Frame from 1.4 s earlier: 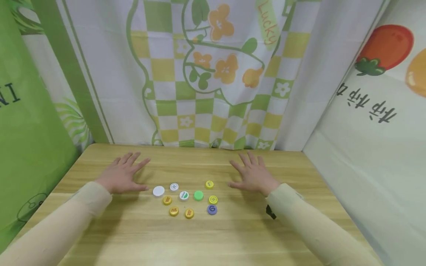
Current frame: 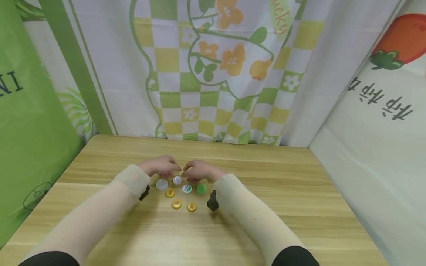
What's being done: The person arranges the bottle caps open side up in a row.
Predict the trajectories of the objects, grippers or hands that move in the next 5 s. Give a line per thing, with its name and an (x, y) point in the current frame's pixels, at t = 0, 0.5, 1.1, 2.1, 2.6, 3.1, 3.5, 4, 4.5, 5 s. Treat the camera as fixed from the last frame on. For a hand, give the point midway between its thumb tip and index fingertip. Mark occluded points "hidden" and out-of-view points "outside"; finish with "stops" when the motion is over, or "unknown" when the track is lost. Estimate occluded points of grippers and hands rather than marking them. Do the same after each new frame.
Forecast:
small white bottle cap with dark print: (177, 180) (177, 180) (180, 178) (178, 168) (179, 171) (176, 174) stops
left hand: (182, 169) (178, 178) (183, 178) (179, 169) (180, 169) (176, 173) (176, 172) (168, 171) (161, 178) (164, 179)
right hand: (186, 173) (186, 177) (185, 178) (183, 171) (184, 169) (181, 172) (181, 173) (183, 170) (171, 180) (170, 181)

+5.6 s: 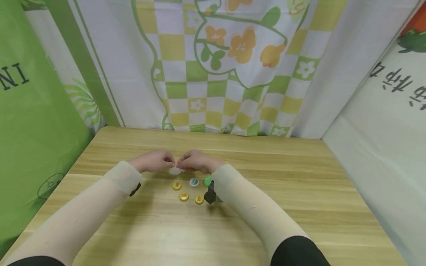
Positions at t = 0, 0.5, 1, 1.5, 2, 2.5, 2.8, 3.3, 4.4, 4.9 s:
large plain white bottle cap: (175, 170) (164, 190) (162, 191) (161, 191) (169, 170) (170, 161) (171, 163) (172, 165) (175, 166) (175, 166)
left hand: (178, 165) (174, 173) (165, 181) (164, 185) (170, 167) (171, 163) (174, 163) stops
right hand: (181, 167) (181, 169) (169, 190) (168, 193) (174, 169) (179, 159) (180, 162) (178, 166) (192, 159) (192, 165)

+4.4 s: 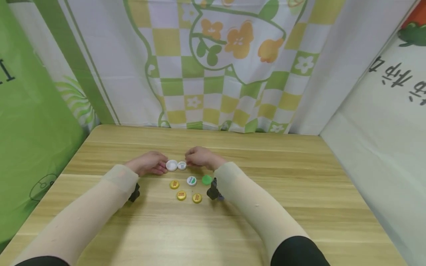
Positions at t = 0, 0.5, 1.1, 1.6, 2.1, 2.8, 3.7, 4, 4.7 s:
yellow bottle cap: (218, 169) (218, 169) (218, 169) (218, 169) (218, 169) (216, 168) (204, 159) (199, 160) (192, 161)
left hand: (171, 160) (172, 160) (182, 151) (210, 159) (219, 161) (221, 165) (205, 158) (200, 159) (192, 158)
right hand: (189, 157) (189, 163) (205, 156) (221, 158) (225, 167) (221, 170) (207, 157) (205, 156) (199, 161)

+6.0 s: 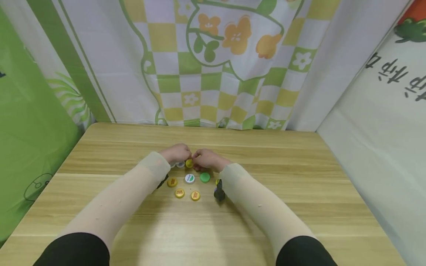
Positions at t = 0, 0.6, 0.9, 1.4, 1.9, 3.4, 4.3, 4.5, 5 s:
white bottle cap with green logo: (190, 178) (190, 178) (190, 178) (190, 178) (190, 180) (196, 158) (197, 155) stops
left hand: (192, 158) (194, 154) (190, 161) (190, 170) (192, 174) (197, 157) (196, 153) (198, 152) (200, 150)
right hand: (196, 161) (201, 161) (202, 166) (197, 174) (197, 178) (201, 161) (204, 155) stops

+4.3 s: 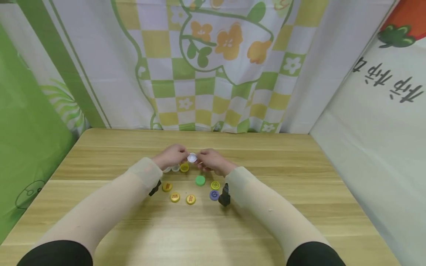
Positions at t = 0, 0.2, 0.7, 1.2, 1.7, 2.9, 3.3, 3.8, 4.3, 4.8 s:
white bottle cap with green logo: (192, 158) (192, 157) (194, 156) (194, 159) (195, 162) (194, 166) stops
left hand: (191, 157) (193, 155) (195, 153) (196, 156) (198, 155) (199, 157) (199, 157) (199, 157) (199, 155) (199, 165)
right hand: (199, 158) (199, 158) (200, 157) (200, 157) (200, 160) (201, 163) (201, 164) (200, 165) (204, 165) (207, 171)

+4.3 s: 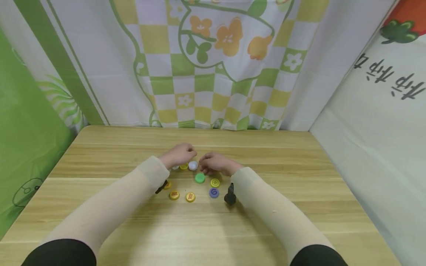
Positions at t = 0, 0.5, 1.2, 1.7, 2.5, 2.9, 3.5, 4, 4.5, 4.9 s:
green bottle cap: (200, 178) (200, 178) (199, 178) (199, 175) (204, 165) (201, 160) (205, 158) (206, 158) (207, 162) (206, 164)
left hand: (199, 153) (199, 162) (202, 175) (202, 176) (205, 161) (204, 156) (204, 152) (207, 155) (207, 159) (208, 161)
right hand: (204, 163) (206, 168) (205, 176) (204, 173) (208, 161) (208, 158) (211, 156) (213, 156) (213, 160) (213, 163)

